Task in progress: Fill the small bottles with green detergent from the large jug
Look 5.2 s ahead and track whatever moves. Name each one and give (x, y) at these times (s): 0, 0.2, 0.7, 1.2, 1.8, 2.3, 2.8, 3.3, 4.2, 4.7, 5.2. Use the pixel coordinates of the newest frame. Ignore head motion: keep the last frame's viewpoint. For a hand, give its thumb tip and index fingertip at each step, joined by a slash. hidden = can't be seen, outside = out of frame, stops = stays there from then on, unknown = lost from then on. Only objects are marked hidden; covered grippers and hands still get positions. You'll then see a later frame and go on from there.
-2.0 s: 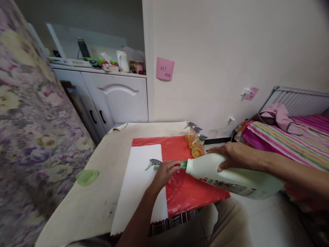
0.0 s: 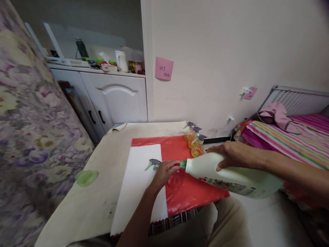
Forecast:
large pale green detergent jug: (231, 174) (231, 174) (231, 178) (228, 186) (235, 192) (240, 188) (159, 201) (57, 217) (51, 206) (52, 201) (52, 201)
left hand: (180, 167)/(183, 164) (180, 167)/(183, 164) (180, 167)/(182, 164) (180, 167)/(182, 164) (177, 165)/(180, 160) (172, 168)/(173, 160) (162, 189)/(165, 182) (157, 194)/(159, 184) (154, 196)/(155, 183) (153, 189)/(152, 182) (157, 168)/(155, 166)
right hand: (220, 168)/(206, 153) (220, 168)/(206, 153) (221, 170)/(207, 155) (220, 179)/(211, 162) (230, 180)/(222, 163) (240, 179)/(236, 160) unknown

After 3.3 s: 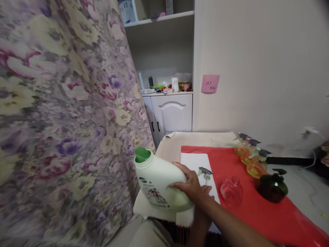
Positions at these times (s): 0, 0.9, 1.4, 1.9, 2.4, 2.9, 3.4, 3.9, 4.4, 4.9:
large pale green detergent jug: (162, 184) (150, 178) (150, 174) stops
grey and green trigger spray head: (205, 172) (205, 172) (205, 172) (205, 167) (214, 167) (232, 166) (253, 154) (254, 149) (238, 162) (234, 166)
small clear pink bottle: (231, 191) (231, 191) (231, 191) (231, 191) (231, 191) (231, 191) (231, 191) (229, 183) stops
left hand: (214, 197)/(215, 188) (210, 199)/(209, 187) (211, 191)/(208, 184) (211, 172)/(208, 169) (219, 169)/(214, 170) (238, 179)/(233, 169) (229, 176)/(227, 171) (236, 180)/(232, 172) (238, 180)/(235, 171) (238, 179)/(234, 171)
right hand: (170, 186)/(172, 164) (164, 192)/(169, 167) (216, 216)/(210, 207) (240, 225)/(233, 217) (247, 204)/(241, 199) (246, 177)/(237, 171) (256, 161)/(252, 158) (259, 157)/(258, 156) (243, 171)/(242, 168) (240, 175)/(237, 170)

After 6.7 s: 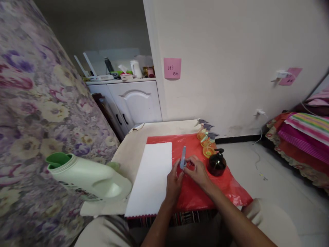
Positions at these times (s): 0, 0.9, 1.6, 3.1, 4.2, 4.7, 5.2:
right hand: (184, 167)/(183, 163) (189, 169)/(186, 162) (190, 172)/(188, 163) (201, 165)/(195, 159) (186, 168)/(184, 165) stops

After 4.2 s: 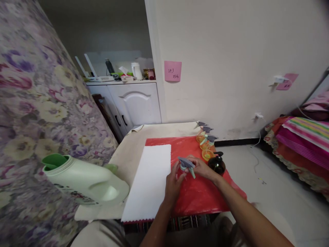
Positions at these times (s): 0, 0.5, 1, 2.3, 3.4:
grey and green trigger spray head: (187, 165) (187, 165) (187, 165) (187, 165) (186, 157)
left hand: (184, 173)/(180, 161) (185, 173)/(180, 160) (184, 174)/(180, 161) (178, 178)/(177, 167) (158, 187)/(158, 178)
right hand: (185, 171)/(183, 168) (184, 170)/(183, 169) (183, 170)/(181, 167) (189, 183)/(184, 163) (179, 177)/(183, 160)

